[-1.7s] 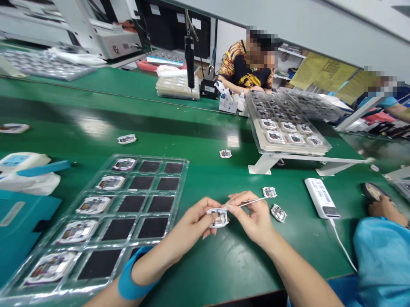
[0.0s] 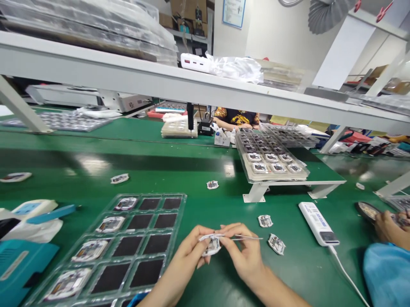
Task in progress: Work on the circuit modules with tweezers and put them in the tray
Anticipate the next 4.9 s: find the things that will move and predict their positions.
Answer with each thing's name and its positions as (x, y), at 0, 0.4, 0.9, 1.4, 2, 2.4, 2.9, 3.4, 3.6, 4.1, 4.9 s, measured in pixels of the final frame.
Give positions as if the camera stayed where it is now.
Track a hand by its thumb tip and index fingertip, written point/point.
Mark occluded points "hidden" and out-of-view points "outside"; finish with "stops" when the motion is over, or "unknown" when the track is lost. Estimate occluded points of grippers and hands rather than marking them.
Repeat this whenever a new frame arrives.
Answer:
metal tweezers: (238, 238) (237, 239) (243, 231) (238, 238) (246, 232) (243, 228) (238, 238) (236, 238) (235, 240) (238, 229) (238, 234)
white circuit module: (210, 245) (207, 251) (215, 249) (193, 177) (173, 180) stops
white circuit module: (212, 184) (212, 184) (212, 184) (212, 184) (216, 192) (216, 244) (201, 252) (205, 254) (208, 250) (211, 247) (209, 244)
left hand: (214, 234)/(215, 239) (213, 236)/(212, 242) (222, 254)/(215, 239) (201, 180)/(192, 176) (220, 198)/(214, 191) (213, 231)/(218, 229) (215, 258)/(220, 240) (216, 266)/(222, 245) (218, 258)/(223, 240) (213, 244)/(219, 240) (217, 241)/(221, 236)
right hand: (222, 238)/(222, 239) (220, 241)/(221, 241) (227, 232)/(227, 233) (222, 241)/(222, 242) (233, 232)/(233, 232) (232, 234)/(233, 232) (221, 246)/(224, 247) (220, 248)/(223, 249) (217, 247)/(219, 248) (221, 234)/(225, 236) (221, 238)/(225, 239)

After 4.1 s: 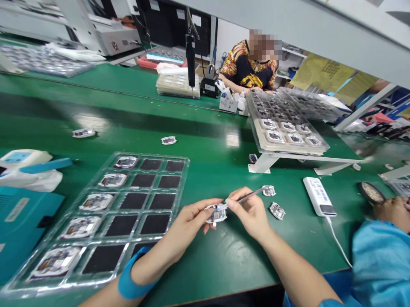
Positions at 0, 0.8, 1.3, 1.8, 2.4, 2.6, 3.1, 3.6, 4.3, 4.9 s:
left hand: (217, 208)/(223, 204) (222, 206)/(225, 202) (223, 213)/(223, 202) (221, 216)/(222, 201) (221, 206)/(221, 200) (220, 204)/(218, 200) (216, 203)/(221, 204) (218, 209)/(223, 203) (218, 214)/(224, 208) (213, 201)/(219, 203)

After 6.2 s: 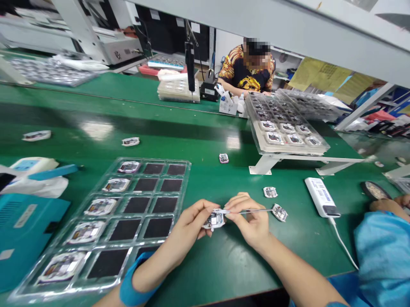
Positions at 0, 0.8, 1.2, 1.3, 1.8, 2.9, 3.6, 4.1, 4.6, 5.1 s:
metal tweezers: (247, 211) (246, 215) (243, 209) (243, 206) (242, 210) (242, 213) (244, 212) (250, 217) (249, 215) (247, 233)
white circuit module: (215, 219) (216, 222) (216, 222) (216, 222) (215, 220) (217, 219) (214, 216) (220, 212) (221, 207) (219, 164)
left hand: (219, 206)/(218, 214) (220, 207)/(218, 216) (222, 207)/(216, 218) (222, 207)/(216, 218) (221, 207)/(216, 218) (222, 214)/(221, 215) (219, 209)/(219, 211) (219, 213)/(217, 213) (229, 235)/(218, 211) (227, 169)/(225, 162)
right hand: (226, 214)/(229, 217) (223, 217)/(224, 220) (225, 213)/(227, 213) (225, 212)/(228, 211) (224, 213)/(226, 215) (223, 214)/(224, 216) (225, 211)/(225, 213) (227, 216)/(225, 218) (230, 215)/(228, 214) (229, 226)/(225, 229)

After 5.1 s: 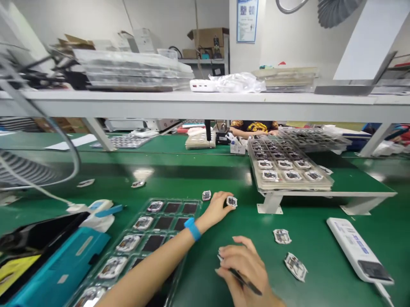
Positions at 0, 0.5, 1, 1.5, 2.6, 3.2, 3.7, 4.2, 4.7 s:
metal tweezers: (240, 277) (229, 280) (233, 267) (237, 255) (243, 247) (239, 252) (245, 239) (244, 245) (243, 242)
white circuit module: (231, 201) (210, 189) stops
white circuit module: (206, 195) (211, 191) (212, 194) (214, 199) (212, 252) (215, 254) (217, 249) stops
left hand: (234, 206)/(233, 199) (230, 192)/(220, 191) unknown
right hand: (222, 267)/(219, 270) (210, 278)/(211, 278) unknown

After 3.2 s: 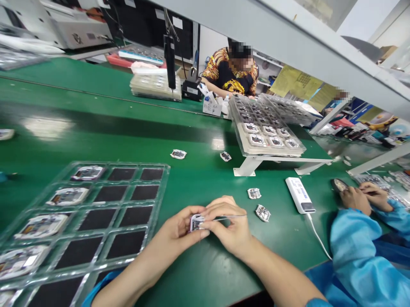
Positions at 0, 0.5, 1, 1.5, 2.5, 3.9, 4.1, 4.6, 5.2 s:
metal tweezers: (224, 217) (229, 204) (228, 210) (228, 207) (229, 202) (229, 212) (231, 208) (228, 204) (228, 204)
left hand: (213, 230)/(210, 214) (198, 210)/(203, 210) (202, 213)/(203, 211) (205, 213)/(203, 212) (207, 222)/(205, 213) (205, 212)/(204, 211) (200, 208)/(205, 207) (200, 213)/(206, 212) (201, 218)/(206, 213)
right hand: (199, 221)/(203, 226) (212, 207)/(214, 208) (208, 212)/(211, 214) (210, 211)/(214, 211) (212, 206)/(216, 206) (209, 213)/(210, 215) (212, 210)/(214, 210) (210, 208)/(213, 208) (209, 208)/(213, 209)

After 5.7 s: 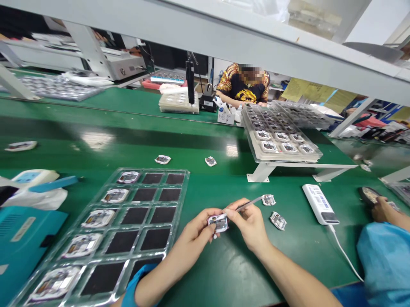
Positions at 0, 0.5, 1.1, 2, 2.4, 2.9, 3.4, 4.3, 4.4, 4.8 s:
metal tweezers: (242, 206) (242, 209) (242, 209) (245, 218) (240, 232) (241, 235) (243, 233) (243, 204) (247, 207) (241, 230)
white circuit module: (218, 223) (217, 222) (216, 222) (203, 217) (151, 174) stops
white circuit module: (211, 161) (211, 161) (211, 161) (211, 161) (211, 161) (211, 161) (206, 157) (218, 214) (216, 214) (214, 216)
left hand: (219, 222)/(223, 216) (218, 221)/(223, 213) (218, 222)/(223, 213) (205, 206)/(212, 204) (152, 167)/(154, 168) (192, 163)/(184, 152) (196, 162)/(194, 152) (224, 222)/(221, 207) (224, 222)/(221, 207) (226, 228)/(223, 209)
right hand: (226, 210)/(229, 212) (226, 211)/(229, 213) (226, 212)/(229, 214) (229, 217)/(230, 220) (223, 231)/(224, 237) (221, 237)/(221, 237) (225, 230)/(227, 232) (235, 201)/(237, 203) (234, 206)/(236, 207) (218, 228)/(215, 227)

